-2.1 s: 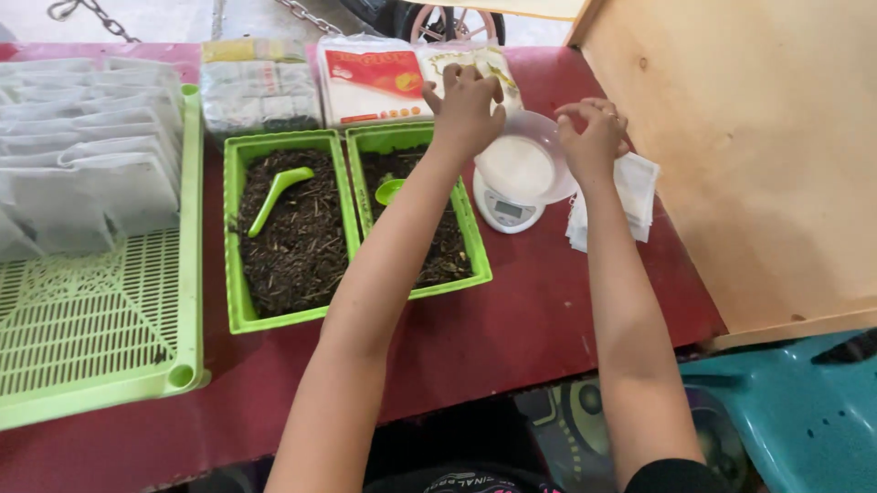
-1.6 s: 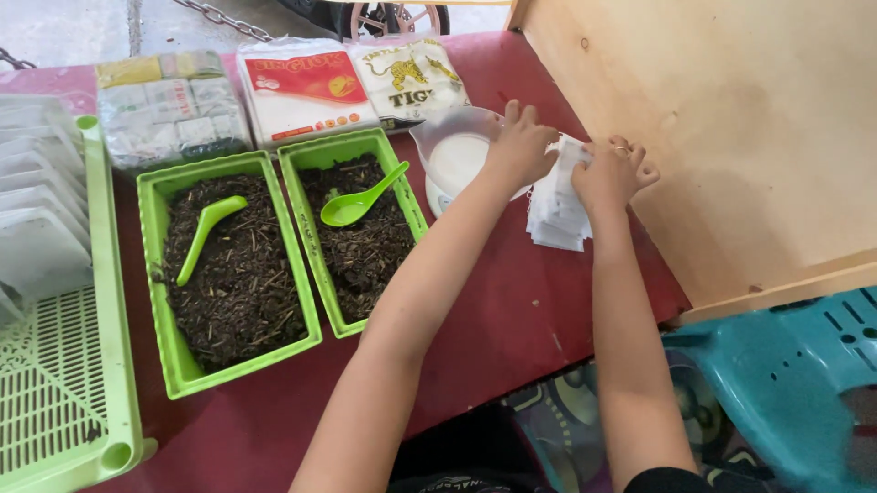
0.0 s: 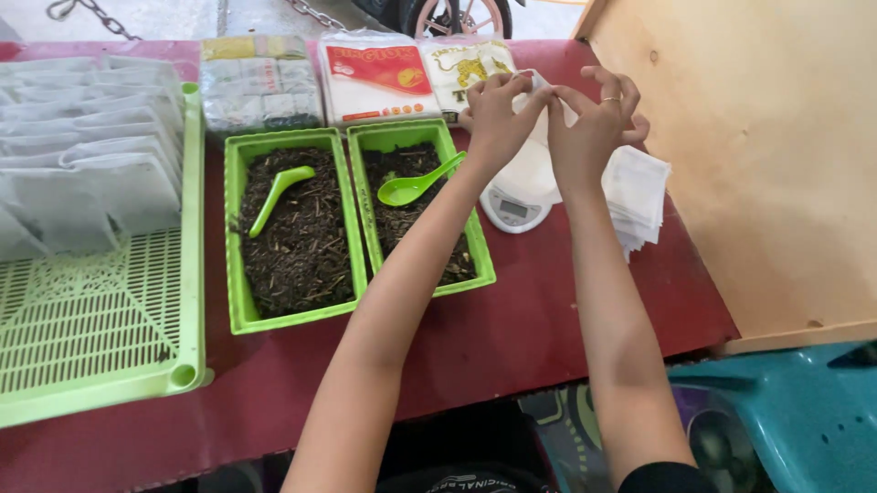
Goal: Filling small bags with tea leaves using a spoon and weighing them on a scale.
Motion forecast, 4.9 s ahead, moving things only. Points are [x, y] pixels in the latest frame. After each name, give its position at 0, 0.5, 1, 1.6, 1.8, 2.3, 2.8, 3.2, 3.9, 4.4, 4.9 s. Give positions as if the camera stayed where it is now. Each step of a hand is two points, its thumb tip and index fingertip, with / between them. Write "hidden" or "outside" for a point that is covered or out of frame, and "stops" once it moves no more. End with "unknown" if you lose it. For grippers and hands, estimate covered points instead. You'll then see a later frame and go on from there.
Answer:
white drawstring tea bag: [537, 126] [392, 130] [343, 151] [361, 174] [355, 181] [344, 176] [341, 162] [354, 177] [338, 171] [338, 182] [342, 157]
left hand: [549, 88]/[536, 94] [386, 92]/[382, 95] [345, 127]/[339, 120] [369, 156]/[353, 142] [372, 153]/[357, 154] [362, 146]/[345, 158] [333, 139]/[327, 142] [385, 160]/[350, 140] [355, 146]/[339, 150] [366, 153]/[334, 159] [354, 133]/[345, 141]
right hand: [550, 95]/[547, 94] [409, 94]/[408, 63] [377, 119]/[374, 115] [381, 139]/[396, 138] [366, 150]/[383, 150] [378, 158]/[357, 137] [383, 129]/[383, 123] [384, 143]/[372, 129] [388, 134]/[393, 127] [384, 142]/[385, 142] [376, 148]/[378, 123]

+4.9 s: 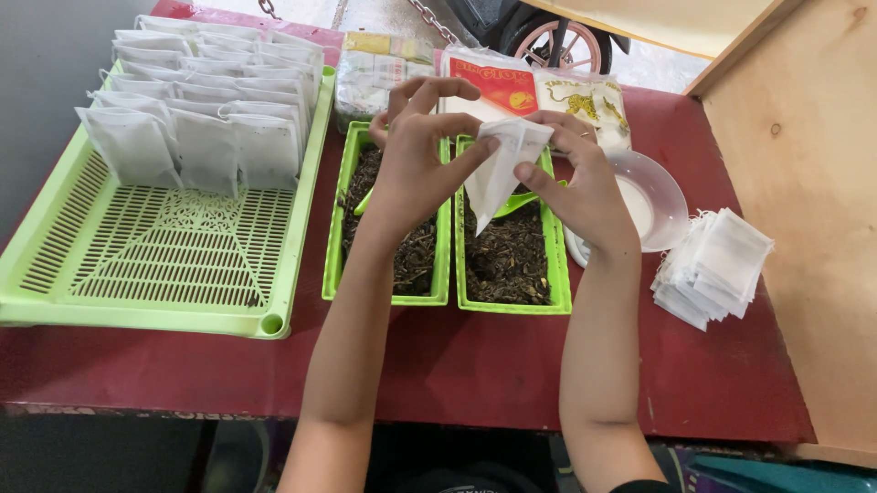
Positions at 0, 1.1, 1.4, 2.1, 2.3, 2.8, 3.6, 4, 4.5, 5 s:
white drawstring tea bag: [499, 164] [522, 142] [531, 117] [528, 142] [511, 149] [507, 174] [471, 173] stops
green plastic spoon: [518, 201] [518, 201] [518, 201] [518, 201] [518, 201] [518, 201] [513, 201] [507, 195] [490, 197] [509, 162]
left hand: [499, 144]/[485, 150] [499, 149]/[489, 154] [504, 130]/[494, 136] [499, 144]/[484, 148] [533, 193]/[507, 136] [494, 243]/[493, 131] [448, 197]/[449, 164] [451, 197]/[454, 165] [447, 193]/[448, 166] [446, 187]/[449, 165]
right hand: [515, 162]/[516, 139] [565, 123]/[561, 116] [520, 153]/[513, 138] [549, 129]/[547, 114] [537, 137]/[539, 137] [536, 176]/[548, 156] [556, 192]/[555, 177] [551, 181]/[556, 179] [521, 182]/[523, 179] [513, 168]/[519, 165]

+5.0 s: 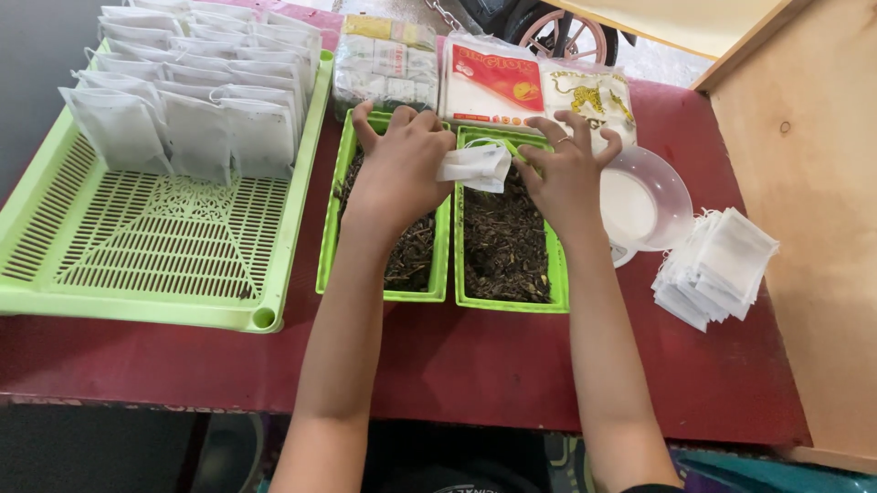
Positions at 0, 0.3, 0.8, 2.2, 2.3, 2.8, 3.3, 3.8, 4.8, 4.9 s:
white drawstring tea bag: [473, 167] [470, 167] [474, 172] [471, 176] [468, 179] [460, 192] [480, 192] [495, 185] [480, 144] [463, 133]
green plastic spoon: [513, 156] [515, 159] [517, 168] [554, 188] [558, 186] [567, 168] [565, 162] [562, 152] [620, 103] [599, 107]
left hand: [446, 180]/[450, 158] [448, 183]/[446, 157] [447, 183]/[450, 161] [452, 189]/[448, 168] [447, 192]/[445, 170] [420, 194]/[422, 199] [459, 208]/[447, 195] [493, 219]/[465, 204] [487, 175]/[462, 177] [453, 158]/[436, 161]
right hand: [516, 162]/[521, 159] [518, 165]/[528, 164] [520, 174]/[527, 166] [587, 156]/[589, 162] [593, 152]/[597, 159] [622, 131]/[623, 143] [615, 129]/[612, 142] [614, 147]/[598, 143] [708, 147]/[689, 133] [674, 114]/[656, 116]

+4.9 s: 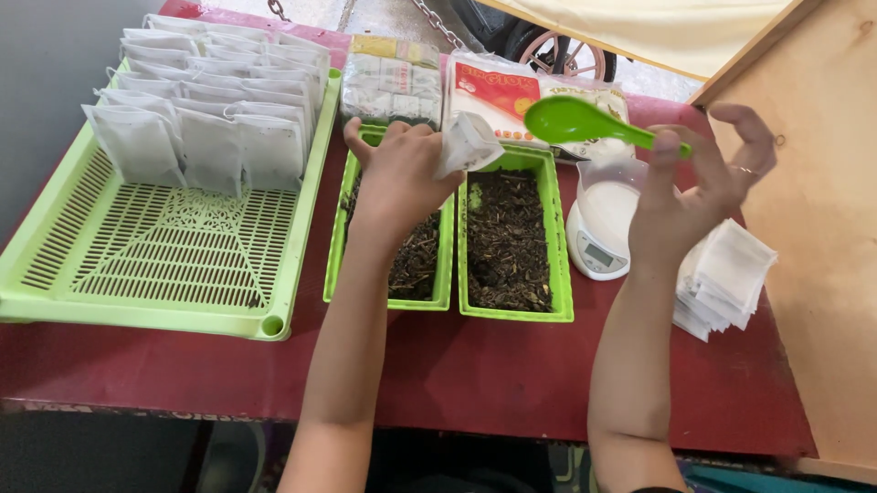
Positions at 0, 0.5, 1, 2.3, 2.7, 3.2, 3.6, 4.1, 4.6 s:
white drawstring tea bag: [466, 148] [474, 146] [507, 150] [533, 138] [542, 131] [536, 138] [548, 138] [542, 185] [542, 183]
green plastic spoon: [593, 125] [524, 206] [526, 213] stops
left hand: [457, 172]/[440, 175] [465, 174]/[448, 154] [513, 180]/[484, 165] [534, 192]/[517, 179] [522, 194]/[519, 186] [521, 203]/[515, 181] [526, 195]/[531, 181] [515, 194]/[514, 186] [529, 187]/[521, 157]
right hand: [665, 130]/[650, 132] [554, 178]/[566, 188] [521, 178]/[532, 170] [540, 188]/[542, 172] [534, 188]/[535, 168] [535, 185]/[538, 170] [540, 188]/[539, 173] [545, 189]/[539, 173] [542, 179]/[558, 171]

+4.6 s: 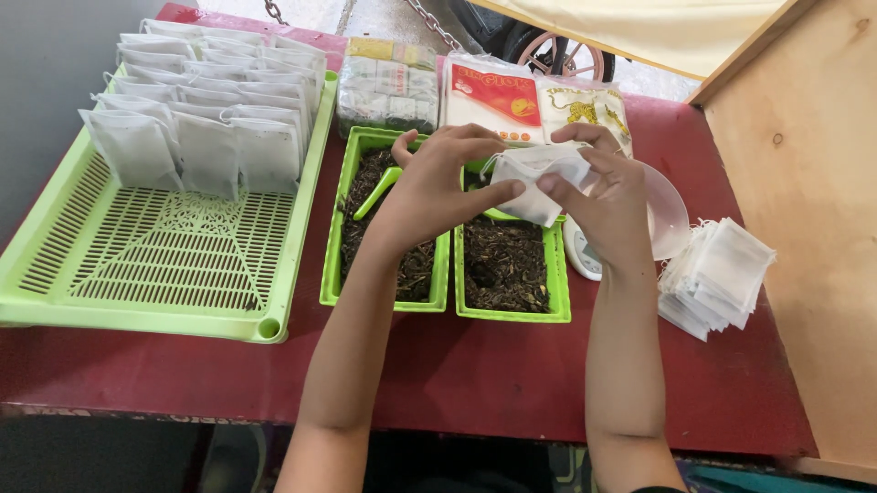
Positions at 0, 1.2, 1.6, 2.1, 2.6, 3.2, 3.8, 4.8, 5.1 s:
white drawstring tea bag: [534, 182] [519, 186] [516, 192] [520, 185] [513, 185] [502, 181] [494, 171] [498, 177] [499, 178]
green plastic spoon: [502, 214] [502, 214] [502, 214] [502, 214] [502, 214] [518, 212] [516, 205] [546, 151] [543, 153]
left hand: [522, 187]/[513, 156] [525, 193]/[498, 147] [505, 173]/[504, 165] [533, 195]/[518, 152] [489, 218]/[481, 189] [468, 209]/[463, 179] stops
right hand: [535, 178]/[551, 170] [537, 177]/[548, 169] [544, 177]/[558, 171] [543, 177]/[552, 164] [554, 184]/[556, 141] [540, 220]/[545, 210] [553, 197]/[551, 188] [539, 174]/[533, 179] [527, 197]/[527, 195]

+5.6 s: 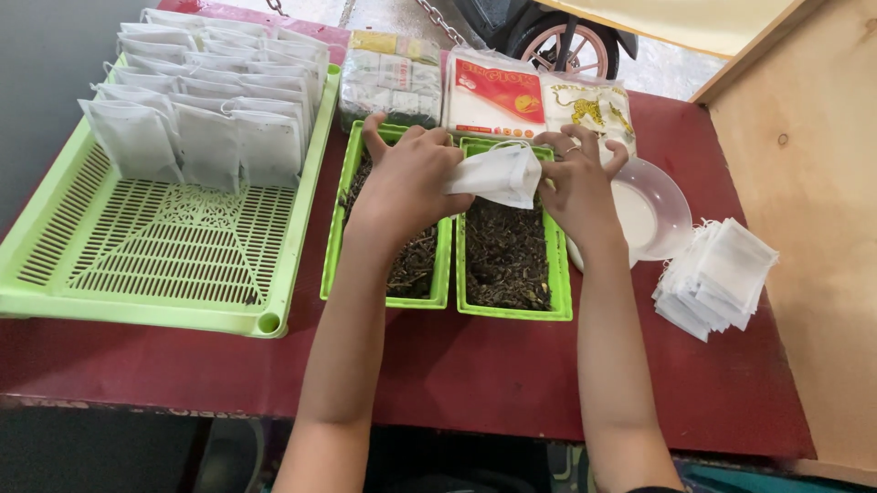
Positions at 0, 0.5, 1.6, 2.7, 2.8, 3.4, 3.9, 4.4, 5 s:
white drawstring tea bag: [495, 175] [488, 183] [474, 197] [464, 187] [463, 186] [481, 189] [482, 181] [468, 164] [484, 149]
green plastic spoon: [543, 153] hidden [543, 187] [561, 165] [571, 159] [543, 162] [535, 153] [562, 152] [521, 213]
left hand: [473, 201]/[454, 175] [454, 193]/[451, 173] [432, 197]/[438, 186] [441, 205]/[421, 209] [431, 208]/[416, 220] [462, 214]/[438, 221] [476, 206]/[461, 199] [453, 192]/[438, 192] [469, 179]/[456, 157]
right hand: [539, 181]/[533, 180] [533, 182]/[529, 176] [568, 167]/[570, 167] [614, 140]/[612, 151] [633, 134]/[627, 136] [596, 167]/[587, 158] [594, 187]/[589, 166] [607, 138]/[608, 141] [553, 195]/[561, 191]

